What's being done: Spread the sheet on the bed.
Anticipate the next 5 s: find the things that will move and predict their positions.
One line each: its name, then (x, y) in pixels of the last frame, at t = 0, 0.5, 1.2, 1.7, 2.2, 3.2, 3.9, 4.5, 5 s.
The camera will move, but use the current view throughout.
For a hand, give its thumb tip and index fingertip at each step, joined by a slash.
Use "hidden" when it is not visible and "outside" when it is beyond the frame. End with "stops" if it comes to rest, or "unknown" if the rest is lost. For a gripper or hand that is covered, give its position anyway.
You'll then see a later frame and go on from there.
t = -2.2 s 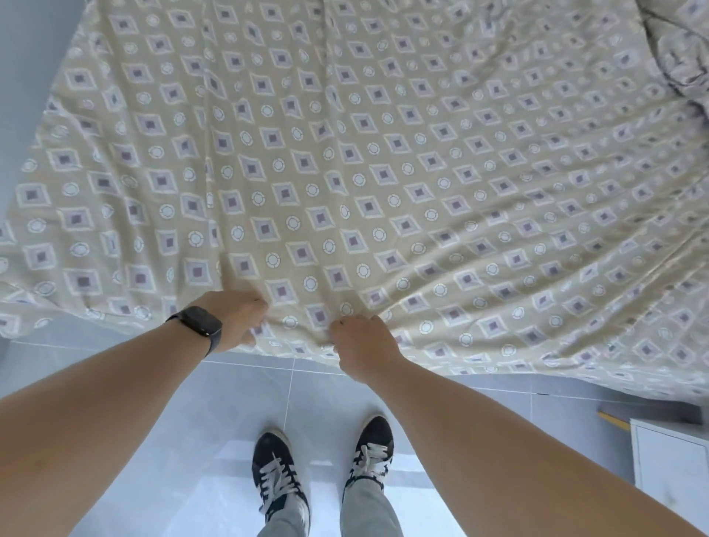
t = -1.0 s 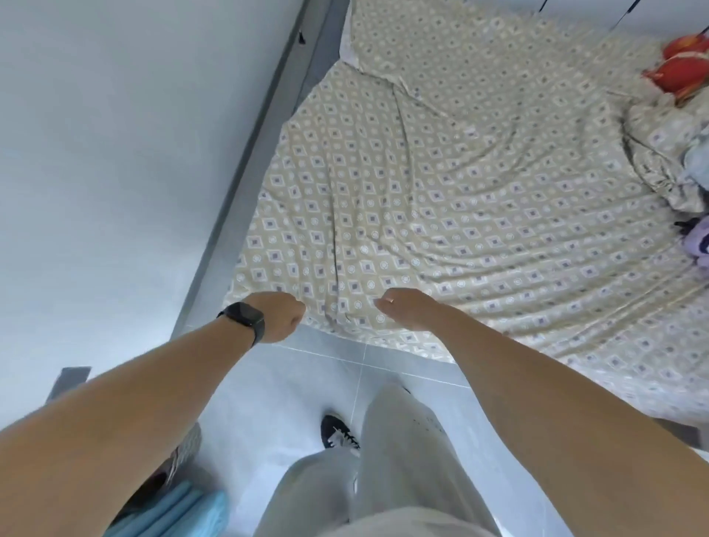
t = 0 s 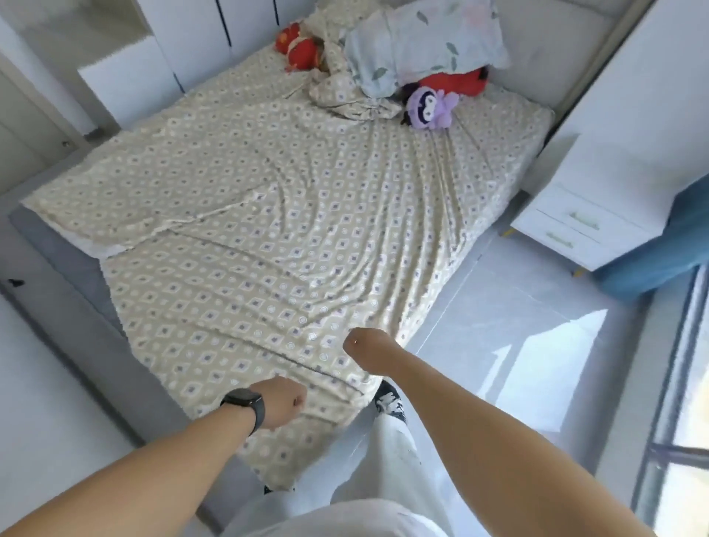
beige diamond-patterned bed sheet: (294, 227) (294, 227) (279, 256) (280, 260) (283, 262) (284, 280) (287, 285) (295, 245) (299, 246)
left hand: (293, 399)/(287, 409) (285, 446)/(289, 440) (314, 403)/(319, 380) (311, 397)/(313, 377) (308, 403)/(308, 391) (315, 439)/(313, 427) (331, 448)/(321, 443) (357, 366)/(367, 353) (360, 369)/(370, 354)
right hand: (353, 343)/(353, 350) (343, 414)/(343, 419) (310, 381)/(321, 360) (318, 381)/(323, 377) (328, 384)/(324, 381) (342, 409)/(338, 404) (352, 418)/(352, 418) (395, 336)/(395, 347) (409, 351)/(409, 356)

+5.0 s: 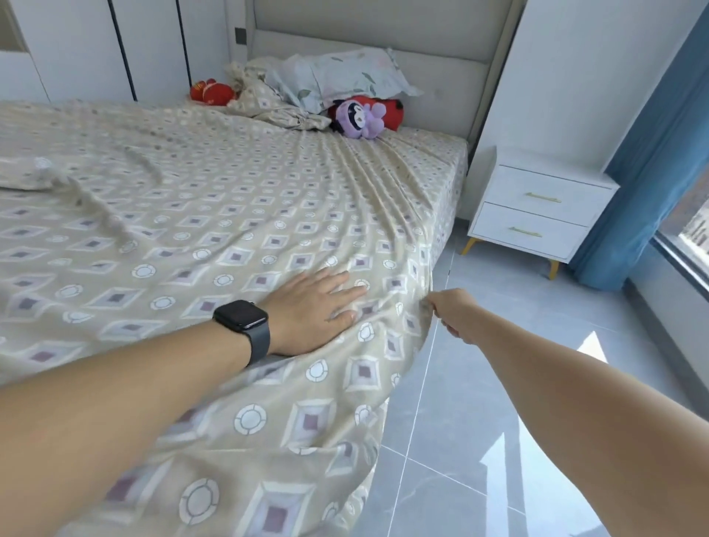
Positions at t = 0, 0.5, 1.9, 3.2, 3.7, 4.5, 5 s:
beige diamond-patterned bed sheet: (211, 216) (271, 195) (317, 169) hidden hidden (86, 235) (100, 226)
left hand: (354, 311)/(367, 284) (388, 244)/(395, 231) (392, 209)/(381, 194) unknown
right hand: (430, 305)/(435, 309) (428, 239)/(424, 248) (448, 228)/(446, 230) unknown

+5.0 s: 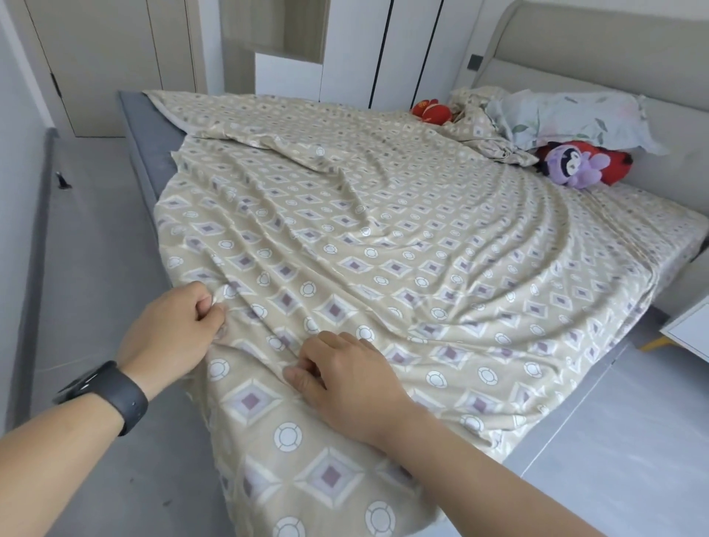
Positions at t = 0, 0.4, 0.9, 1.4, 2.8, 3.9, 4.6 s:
beige diamond-patterned bed sheet: (399, 227) (401, 228) (389, 227) (388, 226) (393, 226) (378, 214) (373, 233)
left hand: (219, 306)/(195, 322) (232, 312)/(233, 304) (242, 320)/(247, 296) (257, 321)/(256, 298) (159, 355)/(139, 364) (285, 355)/(275, 346) outside
right hand: (291, 367)/(312, 373) (292, 365)/(314, 371) (292, 363)/(313, 370) (293, 364)/(314, 370) (204, 448)/(223, 431) (405, 357)/(414, 363) (561, 427)/(585, 436)

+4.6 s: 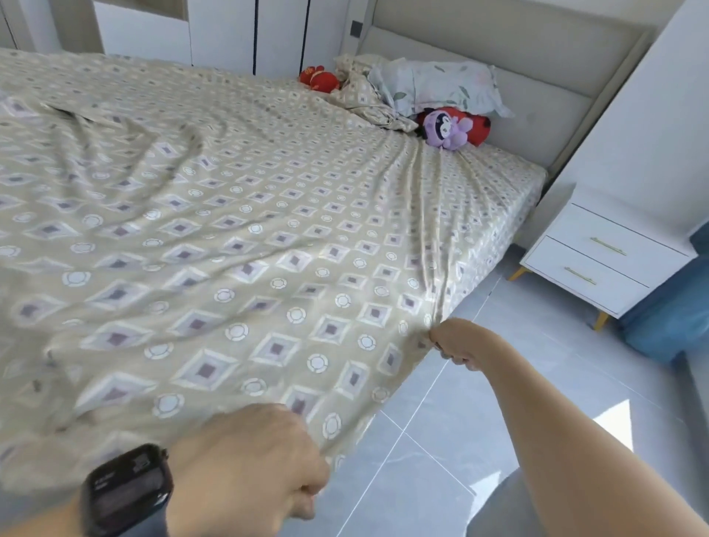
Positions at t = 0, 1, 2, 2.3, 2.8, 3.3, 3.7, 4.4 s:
beige diamond-patterned bed sheet: (233, 194) (346, 156) (375, 156) (382, 161) (387, 163) (383, 166) (311, 157) (221, 135)
left hand: (320, 498)/(297, 472) (417, 260)/(421, 235) (427, 225)/(410, 201) (423, 219)/(411, 201) (424, 219)/(412, 199) (421, 221)/(408, 203) (289, 191)/(282, 174) (118, 178)/(73, 148)
right hand: (429, 344)/(443, 345) (475, 251)/(474, 258) (494, 221)/(486, 236) (499, 227)/(492, 232) (500, 250)/(497, 255) (481, 201)/(485, 202) (348, 203)/(351, 192) (120, 190)/(141, 161)

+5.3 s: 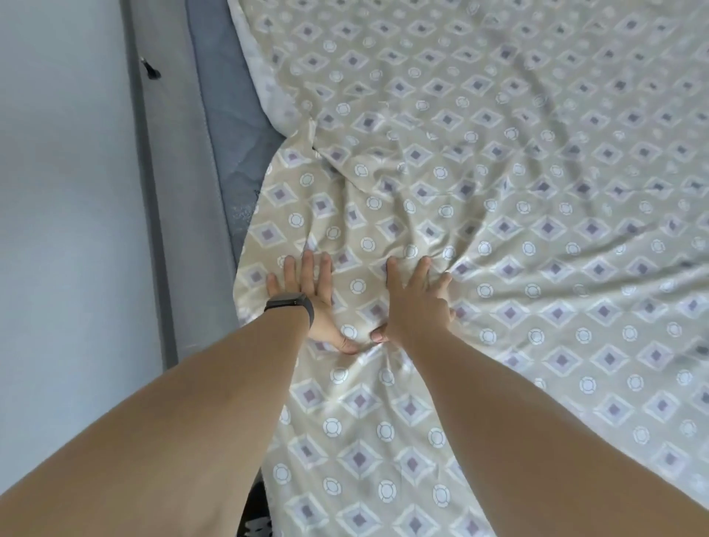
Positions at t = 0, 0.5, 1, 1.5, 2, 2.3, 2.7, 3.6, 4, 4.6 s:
beige diamond-patterned bed sheet: (498, 221) (493, 221) (495, 222) (482, 232) (501, 215) (500, 212) (498, 184) (480, 98) outside outside
left hand: (364, 351)/(323, 257) (359, 344)/(321, 256) (370, 340)/(323, 256) (397, 286)/(374, 296) (351, 204)/(401, 178) (346, 183)/(397, 183) (294, 125)/(336, 159) (278, 55)/(275, 50) outside outside
right hand: (372, 331)/(396, 256) (380, 328)/(396, 250) (402, 310)/(400, 250) (393, 316)/(402, 248) (391, 297)/(406, 246) (385, 296)/(408, 245) (335, 225)/(379, 236) (300, 142)/(308, 180) outside/(248, 8) (166, 37)/(172, 27)

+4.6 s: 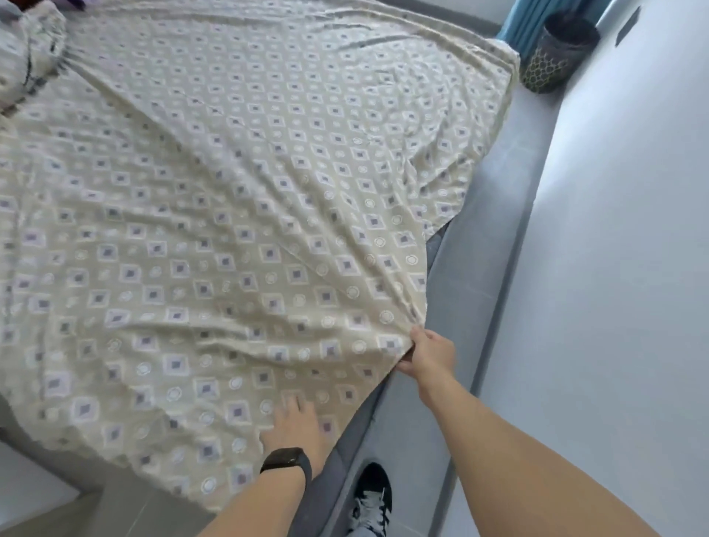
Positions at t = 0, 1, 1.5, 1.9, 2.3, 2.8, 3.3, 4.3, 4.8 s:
beige diamond-patterned bed sheet: (244, 194) (260, 237) (269, 247) (287, 223) (311, 210) (314, 210) (321, 213) (302, 241) (268, 288)
left hand: (325, 429)/(309, 402) (390, 535)/(350, 478) (384, 431)/(387, 419) (380, 393)/(363, 312) (381, 396)/(360, 314) (382, 394)/(360, 314) (382, 394)/(360, 313) (383, 395)/(363, 313) (349, 449)/(337, 414)
right hand: (412, 334)/(401, 345) (437, 372)/(428, 387) (429, 357)/(435, 371) (443, 274)/(435, 278) (441, 244)/(438, 250) (445, 247)/(441, 244) (473, 225)/(447, 238) (420, 307)/(405, 324) (402, 380)/(399, 385)

